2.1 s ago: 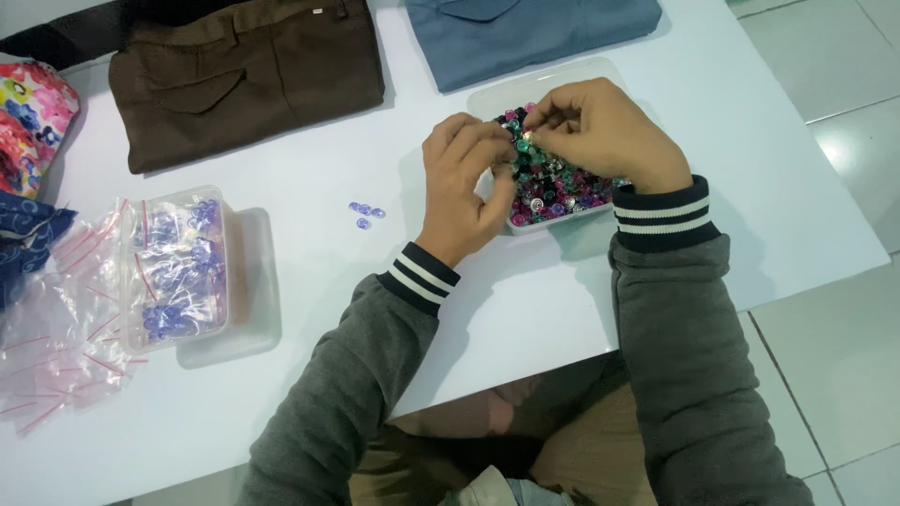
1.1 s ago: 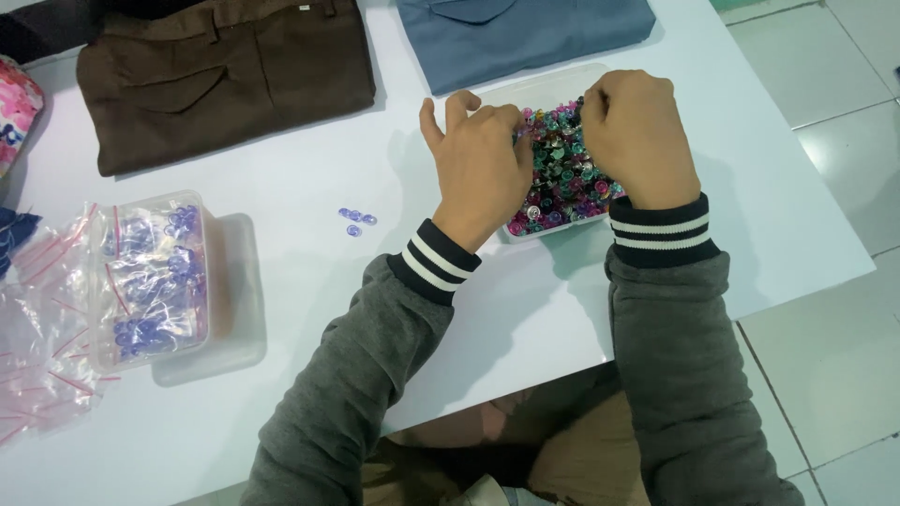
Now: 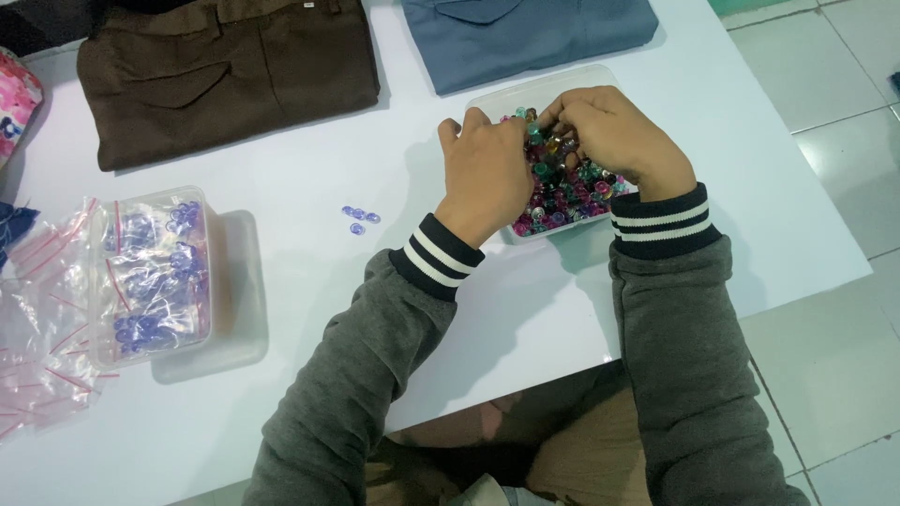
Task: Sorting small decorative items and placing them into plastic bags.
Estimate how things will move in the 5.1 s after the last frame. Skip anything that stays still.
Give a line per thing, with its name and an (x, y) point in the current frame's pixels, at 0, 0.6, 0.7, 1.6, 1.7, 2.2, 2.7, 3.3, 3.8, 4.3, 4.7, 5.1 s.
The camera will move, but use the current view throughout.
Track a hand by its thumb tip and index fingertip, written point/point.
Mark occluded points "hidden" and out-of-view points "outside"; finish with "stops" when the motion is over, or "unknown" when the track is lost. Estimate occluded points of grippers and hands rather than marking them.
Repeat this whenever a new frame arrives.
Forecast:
translucent purple button: hidden hidden hidden hidden hidden (537, 125) (518, 112) (434, 237) (363, 246) stops
translucent purple button: hidden hidden hidden (549, 119) (546, 123) (540, 119) (534, 115) (474, 135) (377, 237) (371, 240) stops
left hand: (513, 162)/(517, 144) (501, 147)/(514, 144) (504, 146)/(518, 141) (509, 137)/(527, 132) (514, 132)/(527, 128) (527, 130)/(530, 126) (520, 126)/(512, 104) (432, 250)/(427, 240) (359, 252)/(356, 245) (364, 249)/(356, 239) (348, 240)/(351, 231) (350, 238)/(354, 232)
right hand: (573, 120)/(544, 133) (585, 90)/(552, 86) (583, 101)/(563, 80) (554, 132)/(549, 119) (553, 136)/(547, 121) (546, 139)/(541, 125) (534, 130)/(535, 114) (458, 136)/(468, 123) (381, 244)/(375, 235) (373, 249)/(368, 232) (388, 222)/(378, 215) (385, 229)/(378, 226)

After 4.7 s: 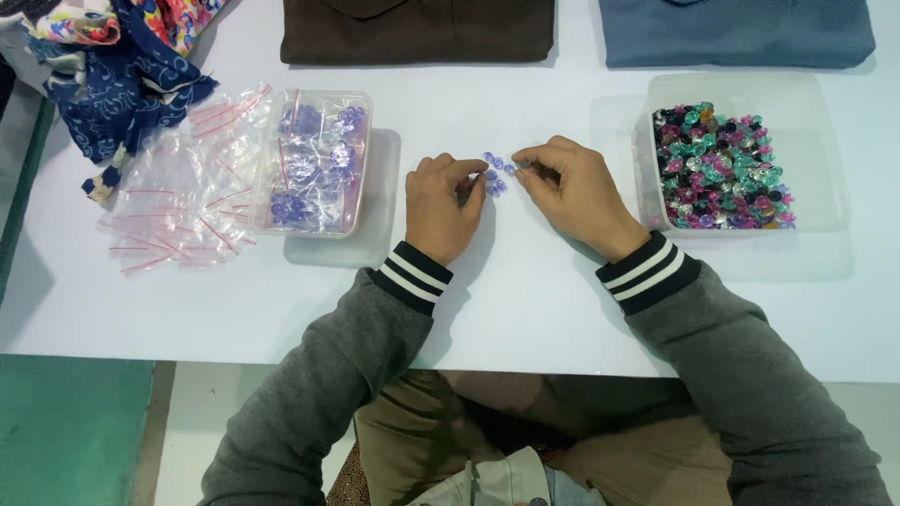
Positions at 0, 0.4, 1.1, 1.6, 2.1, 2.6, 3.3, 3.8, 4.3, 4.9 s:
left hand: (478, 181)/(483, 172) (479, 180)/(484, 175) (479, 188)/(484, 180) (479, 188)/(483, 183) (490, 181)/(500, 169) (500, 182)/(510, 169) (487, 195)/(487, 187) (479, 199)/(485, 190) (483, 192)/(481, 182) (477, 179)/(483, 154)
right hand: (527, 172)/(516, 163) (520, 178)/(511, 174) (515, 184)/(510, 176) (507, 197)/(502, 180) (520, 173)/(507, 177) (517, 172)/(509, 185) (517, 192)/(510, 181) (516, 197)/(512, 180) (520, 189)/(514, 177) (524, 175)/(509, 155)

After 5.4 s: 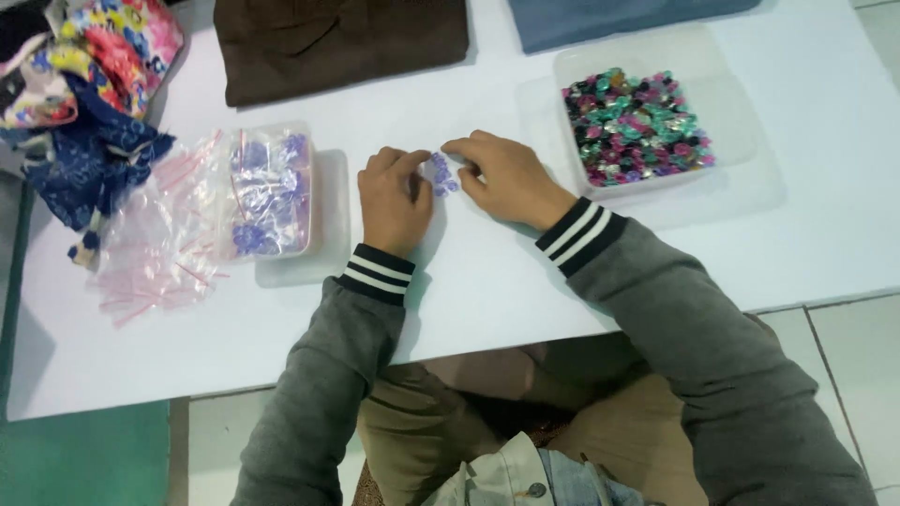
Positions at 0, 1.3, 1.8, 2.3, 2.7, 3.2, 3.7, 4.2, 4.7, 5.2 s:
left hand: (421, 183)/(429, 161) (593, 160)/(619, 137) (593, 171)/(608, 127) (580, 155)/(596, 103) (576, 141)/(605, 121) (574, 139)/(601, 113) (567, 132)/(597, 112) (587, 128)/(608, 112) (585, 115)/(578, 96) (577, 110)/(581, 86)
right hand: (467, 170)/(446, 149) (658, 151)/(621, 162) (681, 106)/(639, 85) (603, 186)/(580, 135) (640, 140)/(643, 145) (650, 88)/(633, 102) (650, 89)/(608, 117) (716, 53)/(691, 79) (658, 80)/(668, 126) (656, 86)/(643, 118)

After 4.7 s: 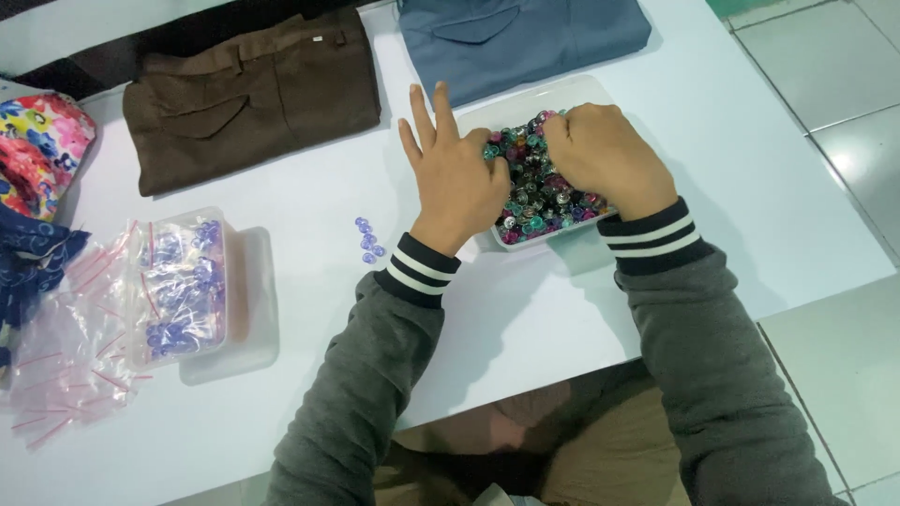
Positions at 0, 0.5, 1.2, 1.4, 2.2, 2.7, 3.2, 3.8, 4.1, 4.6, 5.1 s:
left hand: (494, 163)/(487, 143) (485, 159)/(488, 134) (489, 174)/(493, 164) (491, 171)/(493, 154) (477, 165)/(492, 139) (489, 175)/(497, 162) (509, 173)/(505, 169) (495, 173)/(497, 162) (491, 169)/(495, 160) stops
right hand: (557, 122)/(577, 163) (553, 129)/(552, 158) (586, 117)/(574, 98) (572, 143)/(572, 136) (557, 159)/(522, 146) (541, 158)/(520, 141) (533, 162)/(518, 146) (556, 136)/(543, 123) (569, 131)/(546, 118) (551, 162)/(545, 153) (553, 160)/(543, 141)

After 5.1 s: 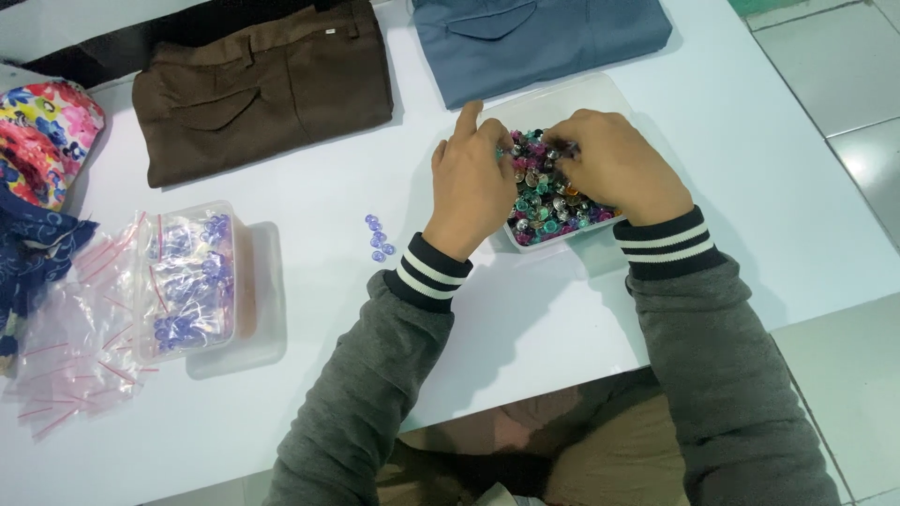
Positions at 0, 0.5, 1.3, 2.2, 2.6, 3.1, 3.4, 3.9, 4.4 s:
translucent purple button: hidden hidden hidden hidden hidden hidden (470, 244) (380, 256) (380, 262)
translucent purple button: hidden hidden (567, 118) (536, 132) (522, 138) (586, 88) (498, 168) (393, 262) (403, 255)
left hand: (503, 161)/(506, 152) (501, 163)/(502, 146) (497, 161)/(500, 146) (502, 161)/(507, 152) (506, 150)/(509, 139) (532, 207)/(524, 188) (474, 247)/(471, 236) (377, 263)/(376, 256) (382, 268)/(372, 251)
right hand: (563, 159)/(553, 140) (541, 130)/(565, 179) (580, 113)/(570, 99) (568, 140)/(566, 127) (535, 137)/(524, 130) (587, 94)/(589, 91) (489, 163)/(508, 164) (403, 268)/(405, 257) (415, 267)/(406, 250)

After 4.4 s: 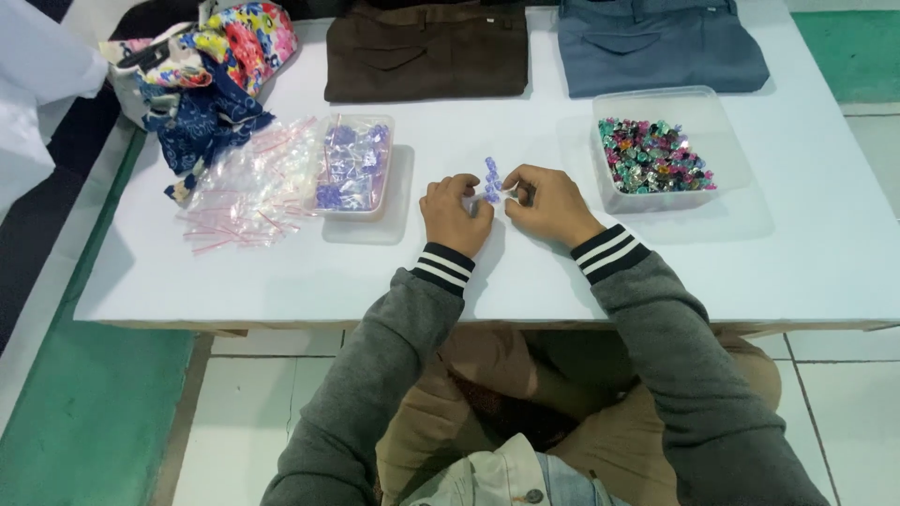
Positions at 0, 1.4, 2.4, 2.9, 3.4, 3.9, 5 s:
small clear zip bag with red strip: hidden hidden hidden hidden (242, 122) (478, 107) (470, 118)
left hand: (481, 202)/(478, 186) (471, 176)/(484, 155) (348, 248)/(341, 228) (288, 202)/(288, 194) (246, 149)/(240, 138) (490, 136)/(489, 132) (488, 140)/(490, 138)
right hand: (511, 205)/(507, 191) (510, 177)/(494, 159) (471, 189)/(499, 201) (474, 191)/(497, 200) (490, 180)/(502, 190) (497, 130)/(492, 121) (496, 120)/(488, 120)

